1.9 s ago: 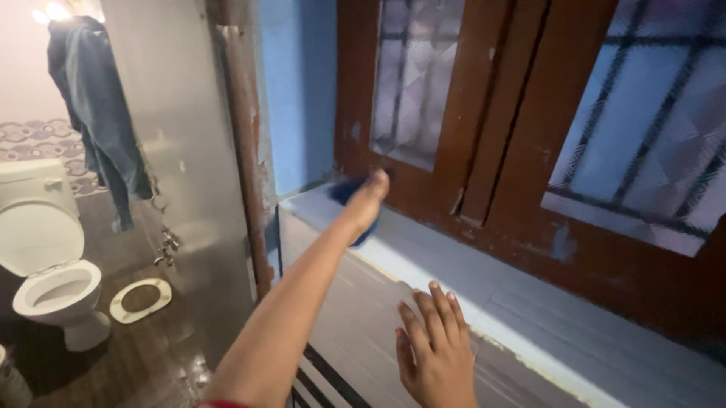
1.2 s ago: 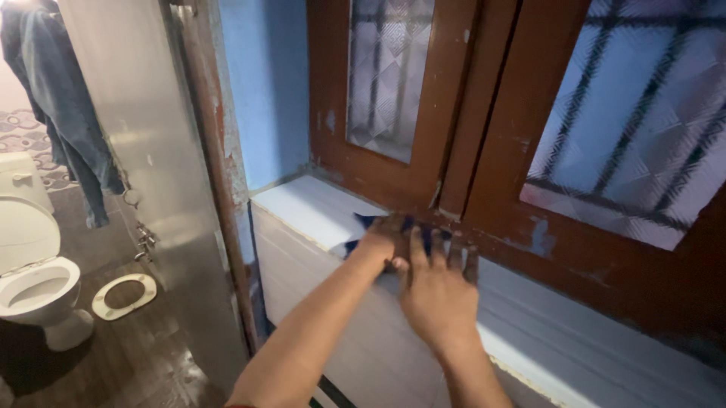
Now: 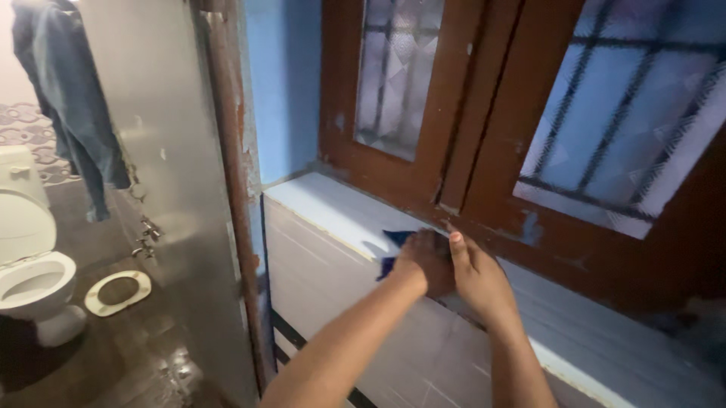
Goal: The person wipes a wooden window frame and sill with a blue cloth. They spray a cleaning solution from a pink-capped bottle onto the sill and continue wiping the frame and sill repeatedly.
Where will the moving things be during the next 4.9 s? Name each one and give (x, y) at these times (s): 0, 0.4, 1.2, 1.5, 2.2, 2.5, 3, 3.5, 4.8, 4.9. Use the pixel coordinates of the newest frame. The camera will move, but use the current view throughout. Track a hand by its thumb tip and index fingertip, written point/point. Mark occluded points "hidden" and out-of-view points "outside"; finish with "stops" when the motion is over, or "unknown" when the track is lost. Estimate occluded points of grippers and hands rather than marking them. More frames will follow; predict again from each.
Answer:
blue cloth: (403, 249) (453, 281) (580, 297) (532, 296) outside outside (528, 312) (525, 316) (409, 364) (390, 337)
left hand: (456, 268)/(447, 236) (423, 228)/(425, 228) (405, 224)/(398, 214) (412, 220)/(401, 212) (419, 228)/(411, 220) (434, 241)/(438, 220) (526, 268)/(551, 255) (522, 272)/(545, 266) (441, 339)/(446, 330) (423, 303)/(430, 298)
right hand: (455, 235)/(453, 228) (456, 249)/(464, 255) (553, 308)/(559, 290) (504, 310)/(519, 311) (700, 391)/(716, 404) outside (724, 318)/outside (708, 328)/outside outside outside

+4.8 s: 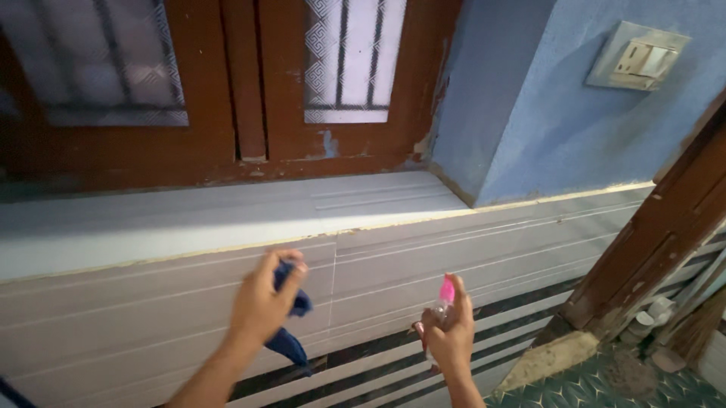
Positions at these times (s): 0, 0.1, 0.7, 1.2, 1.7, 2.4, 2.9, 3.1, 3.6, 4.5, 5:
blue cloth: (290, 312) (267, 304) (195, 318) outside outside (61, 383) (207, 340) (253, 307) (348, 302) (390, 321) (403, 238)
clear spray bottle with pink cap: (440, 317) (456, 309) (472, 302) (288, 334) (182, 342) (283, 174) stops
left hand: (304, 272)/(299, 264) (280, 254)/(279, 247) (199, 258)/(203, 254) outside outside (16, 357)/(55, 312) (204, 324)/(203, 252) (249, 320)/(232, 239) (315, 293)/(333, 282) (372, 296)/(370, 285) (384, 233)/(379, 223)
right hand: (428, 311)/(455, 271) (441, 307)/(466, 271) (450, 302)/(473, 269) (282, 331)/(276, 292) (174, 342)/(157, 303) (261, 189)/(289, 132) (253, 276)/(262, 229) (289, 280)/(292, 227) (374, 244)/(371, 229) (412, 288)/(416, 281) (392, 245)/(400, 229)

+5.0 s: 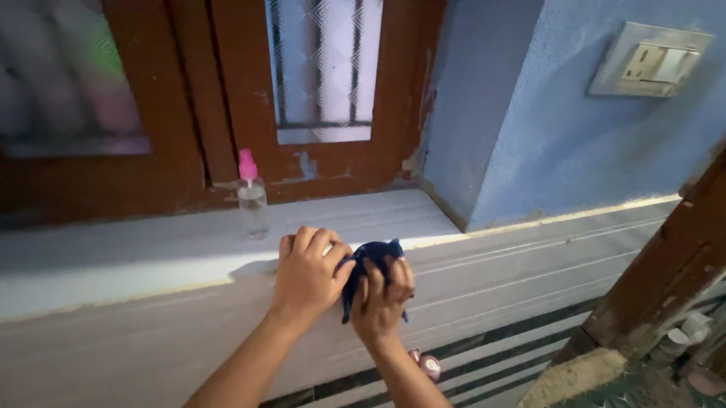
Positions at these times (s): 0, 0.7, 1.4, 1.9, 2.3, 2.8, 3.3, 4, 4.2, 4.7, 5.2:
blue cloth: (374, 270) (490, 247) (499, 254) (367, 319) (468, 287) (329, 305) (268, 344) outside outside outside outside
left hand: (351, 265)/(346, 253) (349, 259)/(358, 211) (376, 249)/(382, 201) (381, 248)/(383, 200) (382, 245)/(381, 198) (300, 238)/(305, 219) (151, 252)/(173, 238) outside outside outside outside
right hand: (363, 277)/(371, 259) (481, 239)/(503, 219) (493, 252)/(515, 236) (355, 318)/(377, 298) (476, 275)/(497, 271) (283, 313)/(285, 284) (223, 353)/(221, 326) outside outside outside outside

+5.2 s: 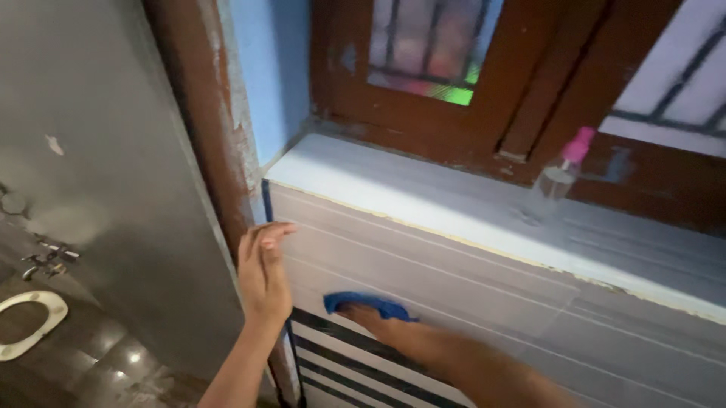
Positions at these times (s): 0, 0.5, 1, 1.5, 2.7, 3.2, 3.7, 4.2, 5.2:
blue cloth: (368, 306) (403, 297) (443, 268) (540, 333) (637, 260) (712, 171) (697, 185) outside (591, 109)
clear spray bottle with pink cap: (556, 181) (556, 181) (556, 181) (556, 181) (552, 164) (647, 161) outside outside (549, 13)
left hand: (271, 241)/(293, 229) (351, 207)/(358, 195) (389, 207)/(392, 195) (392, 212)/(395, 204) (587, 179)/(557, 147) (627, 198)/(644, 137) (639, 181)/(676, 110) (589, 145)/(628, 79) (512, 121)/(471, 79)
right hand: (359, 307)/(338, 291) (380, 306)/(368, 285) (415, 284)/(406, 263) (514, 343)/(490, 318) (585, 264)/(573, 240) (664, 160)/outside (721, 129)/outside outside (527, 29)/outside

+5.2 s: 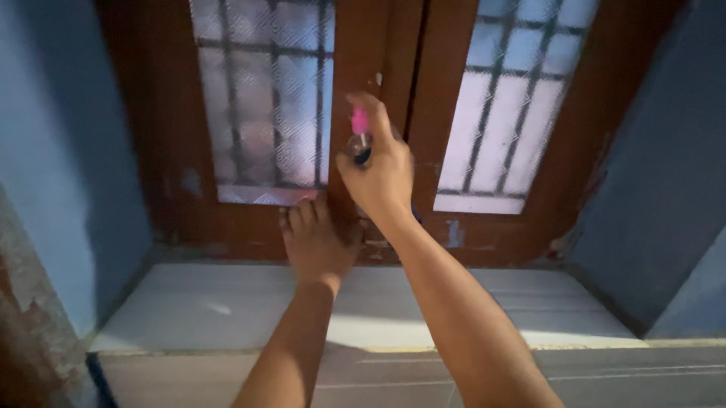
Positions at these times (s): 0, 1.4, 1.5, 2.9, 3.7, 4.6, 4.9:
blue cloth: (415, 215) (218, 316) (216, 313) (470, 295) (379, 279) (25, 329) outside
clear spray bottle with pink cap: (361, 145) (135, 214) (142, 216) (438, 247) (490, 252) hidden hidden
brown wooden window shutter with glass pane: (265, 102) outside outside outside stops
left hand: (363, 224)/(318, 193) outside outside (337, 278)/(338, 259) (360, 275)/(340, 234) outside outside
right hand: (348, 157)/(357, 96) (122, 229)/(121, 140) (128, 228)/(126, 145) (425, 248)/(437, 201) (391, 249)/(369, 192) (83, 209)/(54, 196) (12, 281)/outside

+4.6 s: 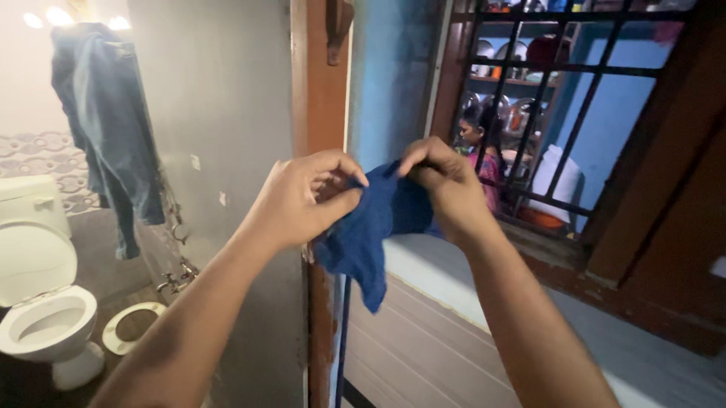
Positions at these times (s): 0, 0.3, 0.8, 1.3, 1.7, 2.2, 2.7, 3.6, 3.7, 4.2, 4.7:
blue cloth: (372, 224) (353, 239) (347, 187) (356, 181) (348, 148) (345, 7) (353, 168) (393, 153) (389, 171) (335, 213) (343, 212)
brown wooden window shutter with glass pane: (388, 91) (388, 91) (388, 91) (388, 91) (388, 91) (369, 73) (373, 84) (371, 92) (370, 94) (367, 101) (370, 94)
left hand: (359, 192)/(362, 180) (361, 183)/(348, 165) (345, 160)/(355, 163) (349, 146)/(398, 125) (317, 44)/outside (289, 70)/(274, 88) (293, 77)/(276, 98) (294, 80)/(276, 100) stops
right hand: (406, 174)/(399, 163) (369, 201)/(364, 194) (353, 202)/(360, 178) (374, 180)/(372, 158) (333, 163)/(338, 123) (334, 18)/outside (354, 192)/(343, 161) (386, 143)/(403, 127) (385, 166)/(402, 163) (337, 220)/(343, 219) (330, 237)/(330, 211)

